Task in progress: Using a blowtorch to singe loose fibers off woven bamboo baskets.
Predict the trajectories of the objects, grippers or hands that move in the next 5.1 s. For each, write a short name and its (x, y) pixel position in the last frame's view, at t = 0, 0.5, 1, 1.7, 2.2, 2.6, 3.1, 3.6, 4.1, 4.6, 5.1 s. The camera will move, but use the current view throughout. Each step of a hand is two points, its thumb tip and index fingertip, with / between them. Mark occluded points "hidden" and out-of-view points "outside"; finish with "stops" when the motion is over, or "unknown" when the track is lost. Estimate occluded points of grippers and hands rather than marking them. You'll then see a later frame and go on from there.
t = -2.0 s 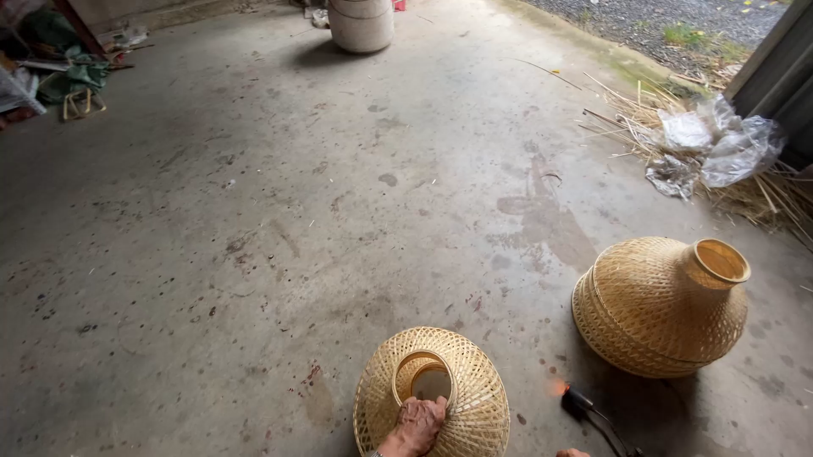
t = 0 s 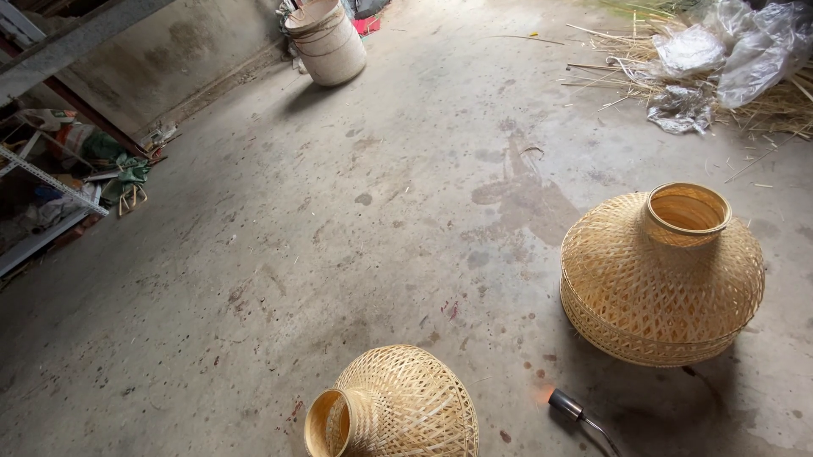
gas blowtorch with green hose: hidden hidden (581, 441) outside outside outside outside outside outside outside outside

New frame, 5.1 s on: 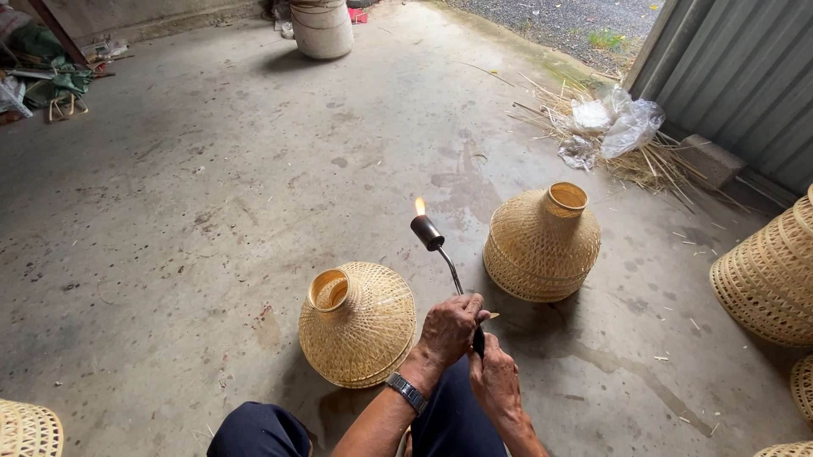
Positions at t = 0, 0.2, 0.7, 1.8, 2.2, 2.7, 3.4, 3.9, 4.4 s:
gas blowtorch with green hose: (455, 275) (454, 275) (457, 274) (445, 284) (443, 283) (434, 287) (381, 304) (375, 288) (357, 269)
left hand: (489, 312)/(476, 304) (489, 312)/(475, 305) (488, 316)/(478, 308) (484, 328)/(469, 322) (480, 327)/(469, 319) (457, 341)/(440, 297) (329, 409)/(316, 394) (327, 411)/(313, 398) (324, 416)/(312, 405)
right hand: (471, 348)/(476, 344) (471, 348)/(478, 342) (476, 347)/(484, 328) (472, 353)/(472, 343) (470, 354)/(469, 344) (463, 346)/(461, 338) (398, 326)/(417, 331) (394, 301)/(414, 307) (372, 283)/(398, 291)

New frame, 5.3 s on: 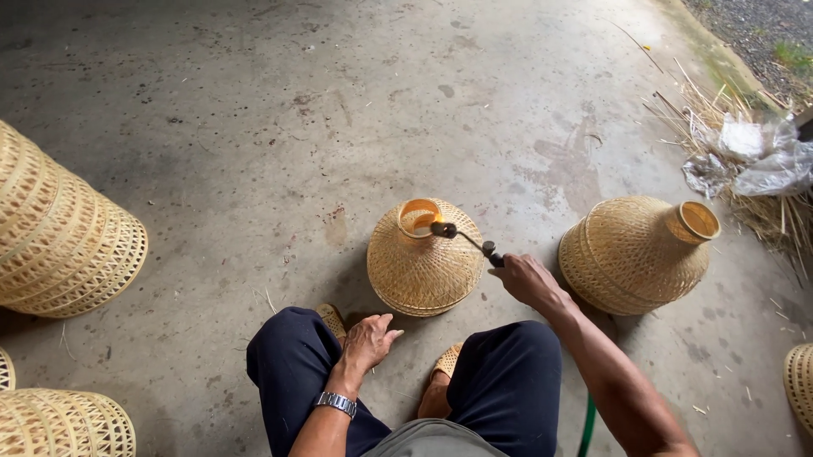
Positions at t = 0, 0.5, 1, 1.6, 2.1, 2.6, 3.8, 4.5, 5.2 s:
gas blowtorch with green hose: (473, 242) (495, 246) (511, 253) (508, 251) (508, 251) (510, 250) (512, 249) (493, 237) (457, 211)
left hand: (399, 332)/(388, 323) (422, 313)/(413, 299) (539, 298)/(536, 274) (538, 298)/(533, 285) (538, 297)/(533, 283) (546, 304)/(536, 270) (545, 300)/(538, 268) (426, 314)/(417, 304) (400, 241)/(388, 254)
right hand: (494, 271)/(514, 283) (509, 283)/(526, 293) (522, 317)/(528, 308) (517, 320)/(525, 306) (517, 319)/(525, 305) (518, 320)/(523, 311) (519, 318)/(530, 301) (505, 269)/(514, 281) (473, 234)/(489, 242)

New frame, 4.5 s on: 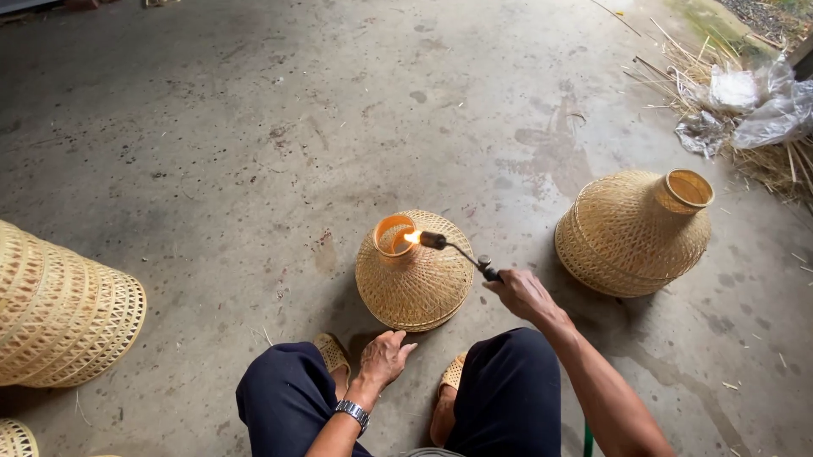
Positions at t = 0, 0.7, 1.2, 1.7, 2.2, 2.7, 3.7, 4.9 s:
gas blowtorch with green hose: (466, 256) (427, 234) (460, 242) (458, 245) (511, 258) (505, 257) (484, 297) (560, 239)
funnel-shaped woven bamboo basket: (412, 267) (413, 270) (412, 274) (382, 213) (343, 164) (354, 152) (355, 149) (325, 122)
left hand: (414, 346)/(404, 336) (382, 269)/(375, 283) (396, 269)/(402, 275) (388, 248)/(368, 237) (340, 240)/(310, 213) (277, 214)/(278, 204) (261, 208)/(258, 195) (219, 219)/(232, 213)
right hand: (484, 288)/(496, 299) (446, 256)/(465, 261) (480, 275)/(497, 278) (488, 296)/(502, 291) (547, 314)/(550, 305) (536, 327)/(536, 307) (531, 351)/(535, 335) (569, 329)/(570, 319)

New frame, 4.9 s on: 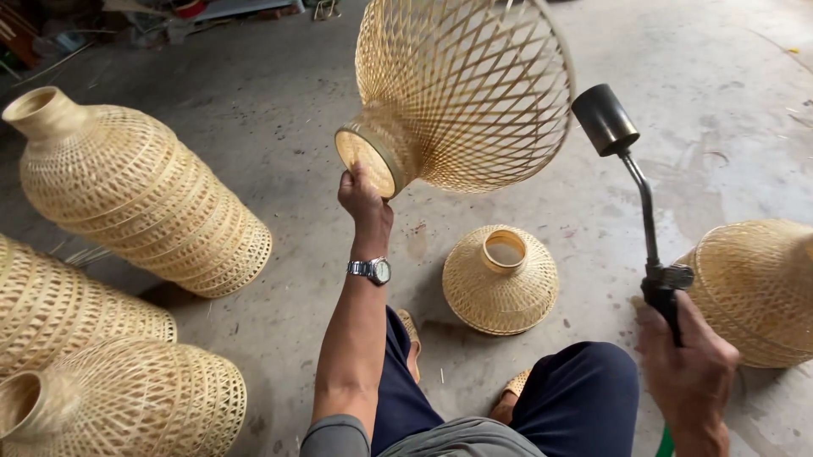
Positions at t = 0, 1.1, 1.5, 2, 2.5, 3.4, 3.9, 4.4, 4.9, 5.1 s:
gas blowtorch with green hose: (649, 226) (568, 248) (539, 262) (554, 247) (588, 243) (680, 156) (674, 150) (667, 170) (560, 245) (555, 249)
funnel-shaped woven bamboo basket: (451, 99) (456, 103) (452, 85) (446, 97) (448, 119) (524, 208) (542, 210) (495, 189) (411, 137) (406, 131)
left hand: (353, 162)/(362, 161) (349, 158)/(359, 149) (353, 151)/(360, 148) (352, 144)/(359, 141) (359, 146)/(359, 135) (420, 210)/(423, 198) (421, 237)/(445, 244) (414, 221)/(435, 216) (354, 194)/(374, 178) (353, 193)/(367, 178)
right hand: (638, 311)/(642, 304) (616, 320)/(626, 308) (587, 337)/(607, 307) (599, 319)/(617, 295) (627, 309)/(634, 297) (657, 202)/(651, 214) (643, 212)/(638, 217) (643, 233)/(644, 225) (584, 304)/(590, 295) (567, 309)/(574, 301)

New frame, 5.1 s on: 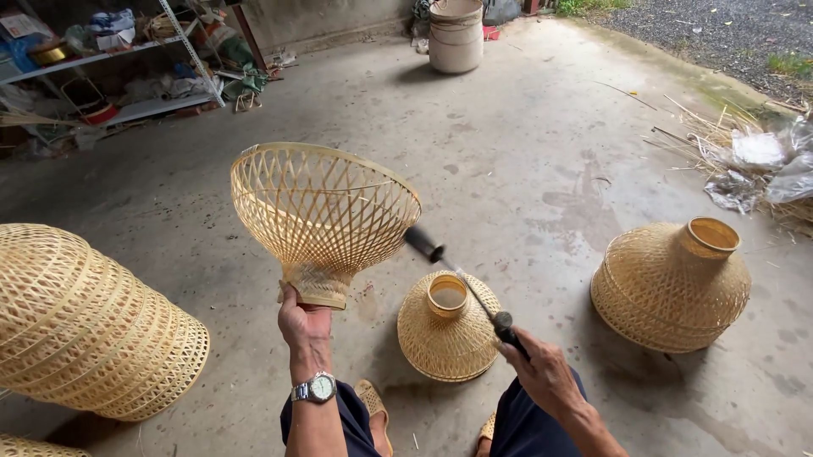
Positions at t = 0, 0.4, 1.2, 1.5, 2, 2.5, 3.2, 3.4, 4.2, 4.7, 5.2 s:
gas blowtorch with green hose: (475, 294) (448, 314) (432, 323) (436, 316) (488, 300) (493, 298) (440, 302) (423, 318) (459, 297) (452, 305) (449, 300)
funnel-shaped woven bamboo basket: (324, 220) (319, 218) (325, 216) (329, 221) (328, 236) (314, 209) (308, 199) (295, 196) (302, 236) stops
left hand: (283, 287)/(295, 270) (274, 286)/(287, 264) (281, 285)/(291, 266) (271, 289)/(283, 266) (262, 295)/(280, 277) (251, 293)/(262, 280) (254, 289)/(265, 272) (259, 283)/(265, 265) (248, 297)/(251, 285) (231, 307)/(253, 281) (231, 312)/(248, 290)
right hand: (500, 347)/(505, 338) (483, 353)/(490, 346) (471, 371)/(477, 369) (473, 370)/(477, 365) (519, 357)/(518, 348) (536, 355)/(536, 359) (482, 369)/(485, 341) (474, 372)/(477, 346) (492, 350)/(497, 340) (492, 353)/(495, 347) (484, 345)/(491, 341)

